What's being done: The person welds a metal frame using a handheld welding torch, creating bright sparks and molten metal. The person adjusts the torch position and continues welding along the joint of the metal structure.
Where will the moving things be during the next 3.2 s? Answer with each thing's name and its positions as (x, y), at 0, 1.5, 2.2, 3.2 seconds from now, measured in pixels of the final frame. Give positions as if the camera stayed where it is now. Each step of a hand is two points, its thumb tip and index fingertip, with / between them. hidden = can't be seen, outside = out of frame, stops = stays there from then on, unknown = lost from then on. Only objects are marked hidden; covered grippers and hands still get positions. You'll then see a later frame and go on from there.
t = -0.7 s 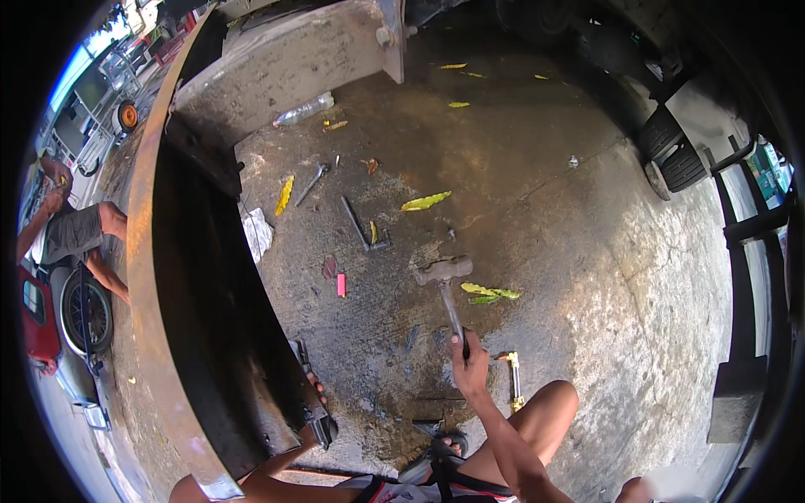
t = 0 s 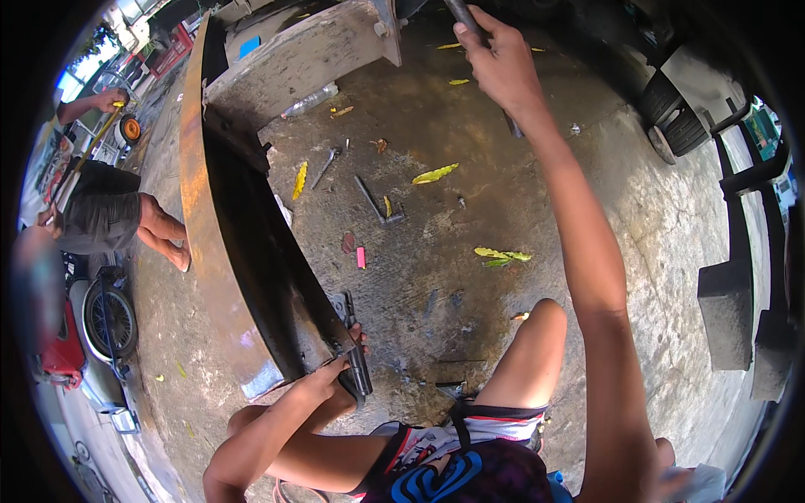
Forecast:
small sledgehammer with metal handle: (462, 15) outside (477, 15) (455, 21)
dark metal clamp tool: (355, 353) (360, 362) (359, 370) (361, 370)
left hand: (355, 329)/(359, 338) (358, 336)/(363, 343) (361, 345)/(363, 348) (368, 367)/(370, 368)
right hand: (461, 28)/(466, 14) (452, 17)/(466, 1) (456, 39)/(466, 28) (445, 43)/(449, 32)

